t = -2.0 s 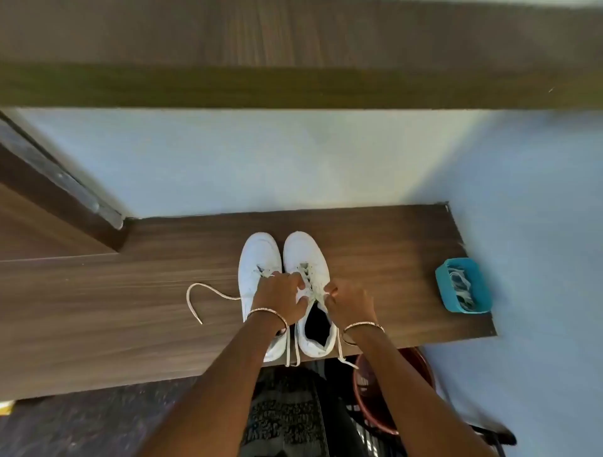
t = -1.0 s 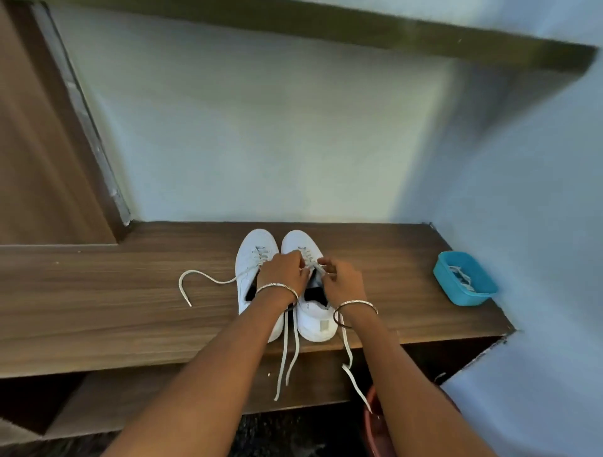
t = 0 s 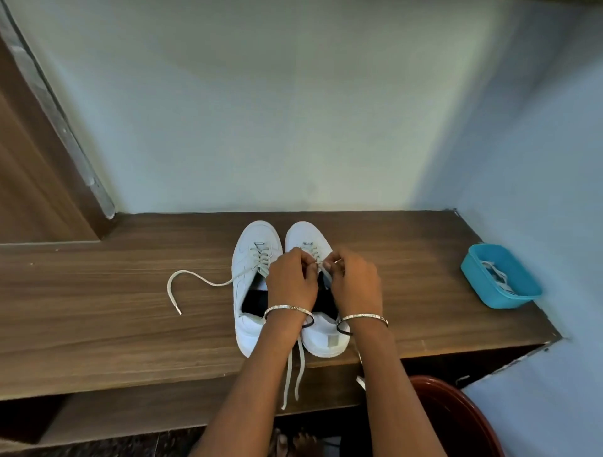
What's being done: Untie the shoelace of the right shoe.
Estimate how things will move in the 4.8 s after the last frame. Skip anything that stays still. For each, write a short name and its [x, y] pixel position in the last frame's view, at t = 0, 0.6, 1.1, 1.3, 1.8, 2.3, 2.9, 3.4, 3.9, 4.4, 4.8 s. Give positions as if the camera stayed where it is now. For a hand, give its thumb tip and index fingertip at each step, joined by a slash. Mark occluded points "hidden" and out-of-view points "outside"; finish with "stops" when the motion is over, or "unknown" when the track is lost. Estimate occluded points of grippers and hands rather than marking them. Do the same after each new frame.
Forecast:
white shoelace: [319, 263] [315, 259] [318, 260] [320, 260] [327, 268] [324, 263] [326, 257] [320, 257] [330, 266] [333, 265] [325, 255]
white sneaker: [318, 289] [318, 289] [318, 289] [318, 289] [318, 289] [318, 289] [318, 289] [316, 290] [330, 295] [332, 294] [325, 290]
left hand: [312, 260]/[310, 262] [311, 255]/[314, 274] [302, 256]/[306, 259] [305, 250]/[309, 252] [243, 212]/[251, 230] [321, 264]/[319, 251] [287, 236]/[278, 256] [315, 268]/[311, 248] [330, 278]/[328, 258] [334, 261]/[330, 258] [316, 249]/[316, 248]
right hand: [328, 262]/[327, 264] [315, 262]/[324, 264] [330, 259]/[332, 252] [332, 258]/[337, 240] [397, 252]/[407, 256] [322, 269]/[325, 257] [396, 274]/[398, 268] [315, 283]/[317, 251] [336, 280]/[338, 259] [337, 272]/[341, 269] [333, 267]/[340, 266]

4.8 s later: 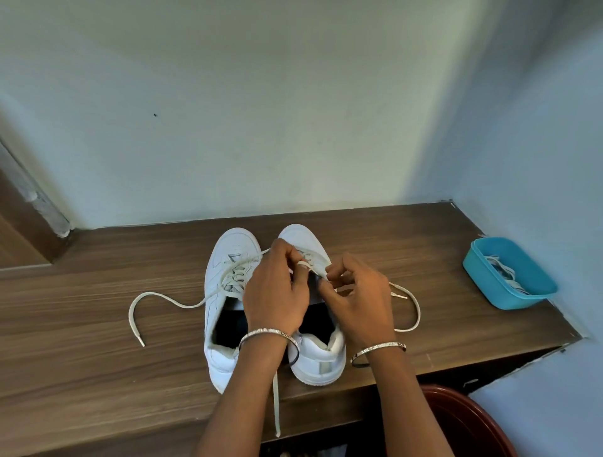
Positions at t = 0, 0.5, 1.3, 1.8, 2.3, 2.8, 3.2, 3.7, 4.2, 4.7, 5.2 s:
white shoelace: [310, 267] [309, 267] [309, 263] [301, 268] [298, 270] [307, 264] [283, 273] [309, 269] [283, 274] [295, 262] [302, 266]
left hand: [299, 260]/[299, 259] [306, 270]/[304, 269] [306, 259]/[303, 263] [293, 249]/[294, 246] [287, 256]/[288, 260] [299, 258]/[296, 261] [211, 244]/[208, 247] [304, 265]/[303, 268] [245, 245]/[240, 238] [309, 289]/[294, 290] [302, 290]/[289, 301]
right hand: [320, 280]/[328, 278] [320, 280]/[328, 280] [321, 278]/[329, 282] [323, 279]/[329, 282] [322, 278]/[329, 282] [320, 277]/[328, 283] [320, 278]/[328, 283] [318, 279]/[325, 281] [320, 279]/[326, 276] [310, 277]/[306, 272] [337, 263]/[332, 263]

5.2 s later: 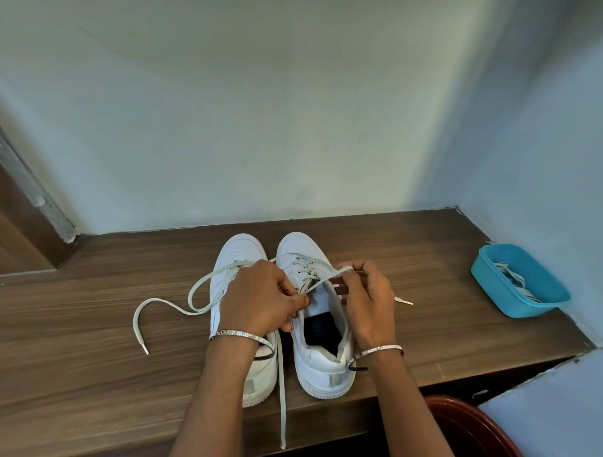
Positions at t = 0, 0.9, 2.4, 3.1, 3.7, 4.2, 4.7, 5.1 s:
white shoelace: [309, 272] [317, 276] [318, 279] [307, 277] [307, 275] [314, 274] [295, 273] [305, 276]
left hand: [309, 296]/[297, 308] [310, 298]/[296, 306] [307, 300]/[295, 305] [307, 300]/[294, 304] [309, 292]/[302, 270] [310, 269]/[307, 269] [273, 239]/[278, 243] [323, 267]/[313, 269]
right hand: [344, 269]/[340, 270] [357, 283]/[364, 261] [388, 258]/[394, 256] [325, 272]/[329, 273] [311, 290]/[324, 278] [326, 285]/[333, 290] stops

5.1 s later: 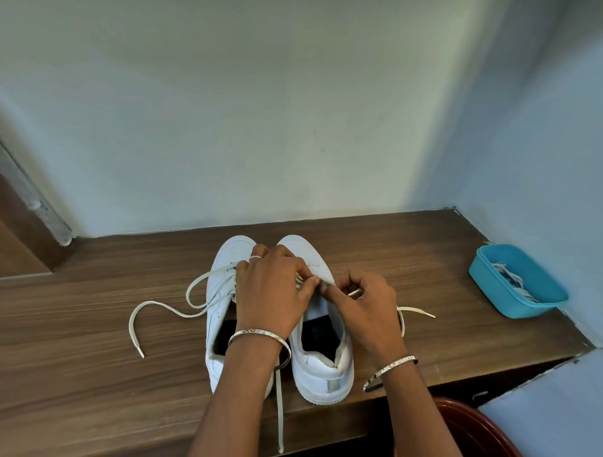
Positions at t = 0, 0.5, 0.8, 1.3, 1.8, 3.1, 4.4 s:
white shoelace: [301, 278] [286, 274] [293, 270] [305, 277] [278, 276] [222, 278] [217, 277]
left hand: [319, 269]/[309, 270] [243, 247]/[250, 251] [307, 257]/[299, 255] [313, 268]/[305, 270] [220, 253]/[218, 251] [312, 271]/[314, 265] [314, 275]/[295, 283]
right hand: [322, 283]/[329, 292] [324, 286]/[333, 297] [323, 286]/[330, 294] [323, 285]/[329, 291] [321, 285]/[329, 293] [324, 287]/[331, 296] [314, 289]/[304, 269]

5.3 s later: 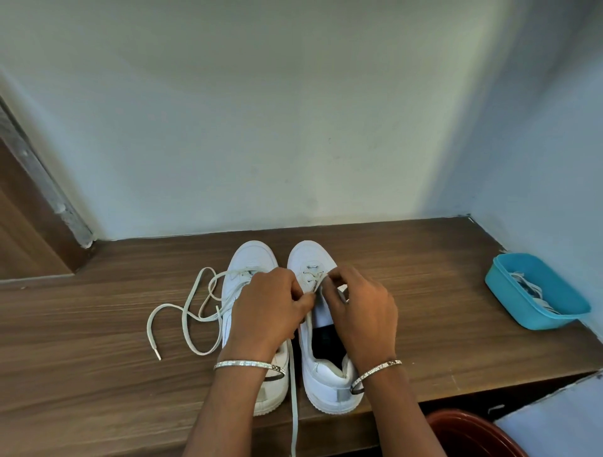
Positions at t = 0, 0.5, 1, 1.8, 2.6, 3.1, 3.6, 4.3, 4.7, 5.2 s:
white shoelace: [236, 285] [304, 278] [314, 283] [315, 284] [313, 284] [316, 279] [244, 295] [295, 272] [288, 279] [299, 275]
left hand: [314, 287]/[301, 302] [310, 291]/[301, 308] [312, 292]/[302, 308] [313, 296]/[305, 308] [310, 293]/[300, 308] [311, 294]/[301, 298] [314, 280]/[316, 269] [284, 259]/[288, 249] [259, 265]/[275, 249] [284, 258]/[292, 259]
right hand: [326, 279]/[329, 282] [329, 276]/[328, 262] [347, 267]/[350, 269] [322, 291]/[323, 290] [320, 291]/[320, 288] [396, 285]/[400, 282] [331, 302]/[335, 294] [338, 294]/[344, 302] stops

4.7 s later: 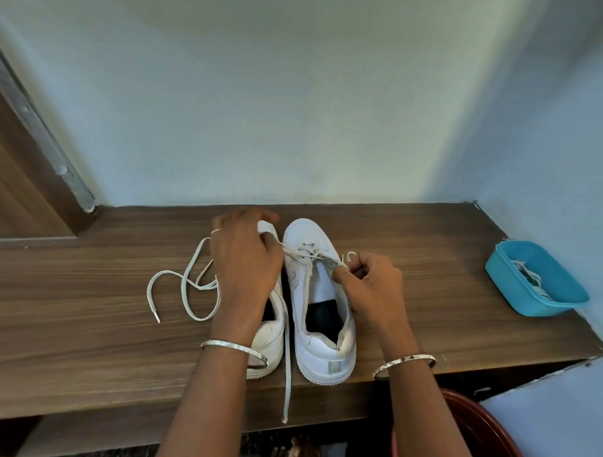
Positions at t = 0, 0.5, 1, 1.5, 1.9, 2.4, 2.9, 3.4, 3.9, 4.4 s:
white shoelace: [287, 251] [299, 248] [302, 249] [289, 248] [263, 248] [229, 265] [299, 257] [299, 253] [307, 256] [301, 255]
left hand: [259, 235]/[276, 221] [285, 230]/[293, 232] [298, 229]/[298, 224] [262, 231]/[267, 227] [237, 230]/[224, 228] [317, 275]/[307, 271] [301, 271]/[294, 274] [299, 274]/[293, 276] stops
right hand: [336, 268]/[343, 279] [336, 268]/[342, 277] [334, 269]/[340, 278] [334, 271]/[340, 279] [334, 270]/[338, 276] [319, 272]/[313, 253] [346, 247]/[341, 253] [312, 269]/[313, 258] [390, 247]/[391, 251] [308, 269]/[310, 263]

